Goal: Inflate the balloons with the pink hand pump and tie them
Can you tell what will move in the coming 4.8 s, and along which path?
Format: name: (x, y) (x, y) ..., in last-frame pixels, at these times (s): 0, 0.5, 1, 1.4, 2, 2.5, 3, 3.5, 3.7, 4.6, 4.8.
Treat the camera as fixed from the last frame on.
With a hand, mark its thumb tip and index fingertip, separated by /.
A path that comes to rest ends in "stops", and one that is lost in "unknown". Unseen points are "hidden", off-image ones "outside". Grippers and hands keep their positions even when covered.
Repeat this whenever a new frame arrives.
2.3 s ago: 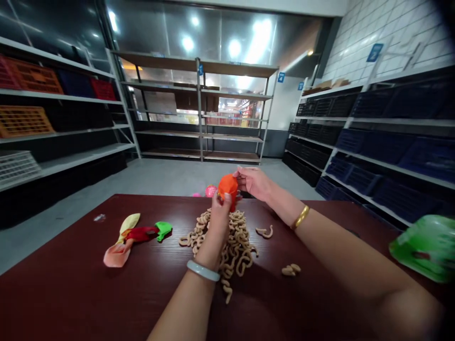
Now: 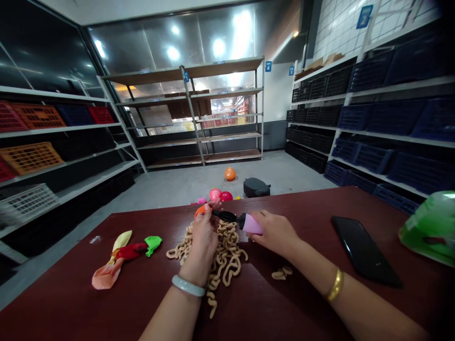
orange balloon: (201, 210) (207, 213) (175, 212) (164, 202) (189, 198) (145, 205) (189, 203) (137, 212) (170, 204) (184, 193) (131, 203)
pink hand pump: (249, 224) (250, 223) (242, 228) (251, 226) (248, 226) (251, 225) (247, 227) (248, 228) (248, 228) (248, 226) (250, 233)
left hand: (210, 203)/(213, 203) (223, 206)/(226, 207) (193, 199)/(192, 206) (178, 197)/(178, 201) (218, 204)/(218, 204) (176, 197)/(180, 203) (221, 204)/(221, 210) (173, 200)/(175, 206) (203, 202)/(205, 209) (213, 201)/(213, 206) (174, 198)/(175, 205)
right hand: (250, 234)/(251, 216) (249, 233)/(250, 217) (240, 241)/(242, 221) (250, 236)/(251, 221) (246, 235)/(250, 222) (248, 236)/(251, 220) (243, 239)/(248, 224) (245, 238)/(251, 228) (243, 237)/(251, 229) (243, 241)/(245, 223) (247, 249)/(248, 233)

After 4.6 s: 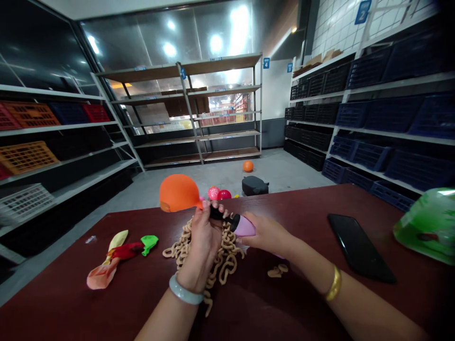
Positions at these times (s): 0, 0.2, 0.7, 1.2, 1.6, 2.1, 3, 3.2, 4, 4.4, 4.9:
orange balloon: (179, 192) (124, 203) (176, 199) (143, 202) (162, 202) (149, 197) (166, 195) (132, 202) (147, 193) (149, 204) (163, 192)
left hand: (209, 201)/(209, 206) (169, 198)/(170, 205) (208, 205)/(209, 212) (177, 198)/(177, 205) (199, 202)/(199, 209) (192, 201)/(189, 206) (206, 202)/(203, 208) (176, 196)/(175, 203) (191, 199)/(188, 206) (195, 201)/(193, 208) (204, 203)/(203, 208)
right hand: (240, 240)/(242, 222) (243, 248)/(245, 232) (240, 241)/(246, 228) (244, 243)/(249, 229) (243, 241)/(251, 227) (239, 243)/(247, 224) (242, 236)/(249, 223) (247, 235)/(252, 221) (244, 237)/(251, 224) (248, 236)/(253, 224) (241, 240)/(247, 226)

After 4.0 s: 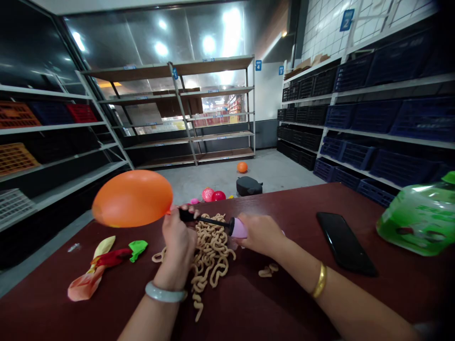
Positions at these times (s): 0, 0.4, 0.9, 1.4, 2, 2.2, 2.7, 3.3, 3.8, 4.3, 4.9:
orange balloon: (133, 198) (135, 209) (150, 196) (150, 202) (112, 199) (90, 207) (153, 196) (126, 205) (137, 197) (124, 198) (120, 197)
left hand: (180, 203)/(178, 209) (184, 204)/(182, 211) (193, 206)/(193, 211) (191, 205)/(192, 211) (171, 201)/(171, 208) (163, 202)/(162, 208) (207, 209)/(204, 216) (182, 206)/(184, 213) (187, 204)/(189, 211) (177, 205)/(180, 210) (168, 203)/(173, 210)

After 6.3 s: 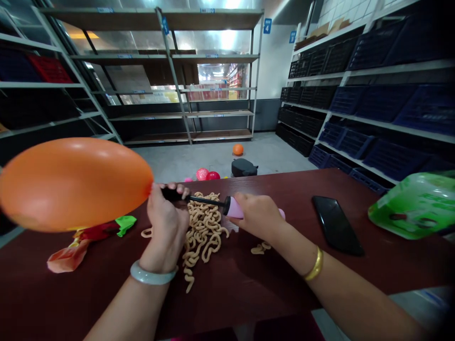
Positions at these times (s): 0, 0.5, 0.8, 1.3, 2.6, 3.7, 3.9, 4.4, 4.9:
orange balloon: (75, 184) (116, 167) (60, 192) (137, 171) (111, 179) (117, 175) (52, 183) (142, 167) (59, 181)
left hand: (159, 181)/(163, 188) (184, 183)/(184, 189) (142, 177)/(146, 183) (200, 190)/(201, 196) (177, 186)/(180, 193) (181, 184)/(180, 191) (148, 180)/(149, 186) (197, 190)/(199, 197) (147, 180)/(151, 186)

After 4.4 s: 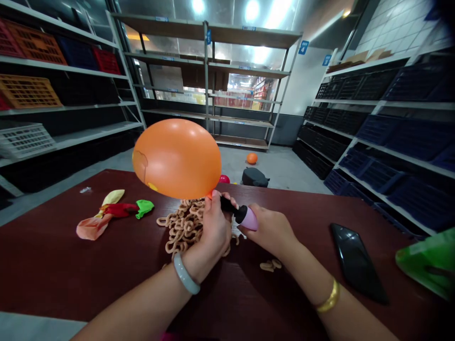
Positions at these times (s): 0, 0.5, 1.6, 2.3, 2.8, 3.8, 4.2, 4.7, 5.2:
orange balloon: (177, 158) (111, 156) (143, 158) (203, 148) (284, 172) (215, 150) (211, 155) (206, 152) (211, 151)
pink hand pump: (248, 218) (249, 217) (252, 217) (294, 214) (312, 223) stops
beige cord piece: hidden hidden hidden hidden hidden hidden (239, 234) (261, 194) (222, 192)
curled beige cord piece: (270, 265) (270, 265) (286, 289) hidden hidden hidden hidden hidden hidden
left hand: (220, 190)/(220, 196) (177, 170)/(179, 177) (202, 182)/(204, 187) (220, 187)/(215, 197) (262, 215)/(254, 226) (209, 175)/(206, 181) (208, 175)/(206, 182) (210, 177)/(210, 183) (220, 182)/(221, 187)
right hand: (244, 226)/(250, 215) (245, 226)/(251, 212) (246, 221)/(244, 203) (260, 202)/(259, 195) (254, 201)/(251, 202) (234, 226)/(236, 224) (237, 234)/(238, 236) (259, 172)/(259, 182) (221, 194)/(216, 194)

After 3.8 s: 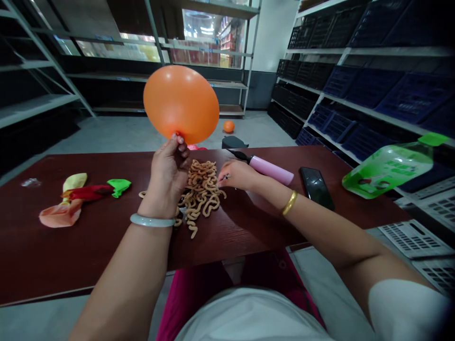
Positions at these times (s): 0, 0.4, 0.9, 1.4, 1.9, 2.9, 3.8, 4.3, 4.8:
orange balloon: (181, 104) (178, 110) (170, 107) (177, 108) (199, 110) (224, 103) (231, 120) (220, 125) (219, 116)
beige cord piece: hidden (223, 190) (238, 145) (199, 153) (193, 148) (218, 160) (220, 166) (220, 161) (224, 158)
left hand: (181, 135)/(179, 142) (180, 135)/(180, 144) (183, 137)/(184, 144) (195, 142)/(198, 149) (202, 150)/(204, 152) (218, 151)/(211, 151) (221, 157)/(223, 160) (222, 161)/(225, 164) (223, 156)/(228, 157)
right hand: (218, 185)/(219, 184) (222, 191)/(223, 192) (232, 121)/(234, 133) (199, 155)/(194, 156) (187, 136)/(182, 137) unknown

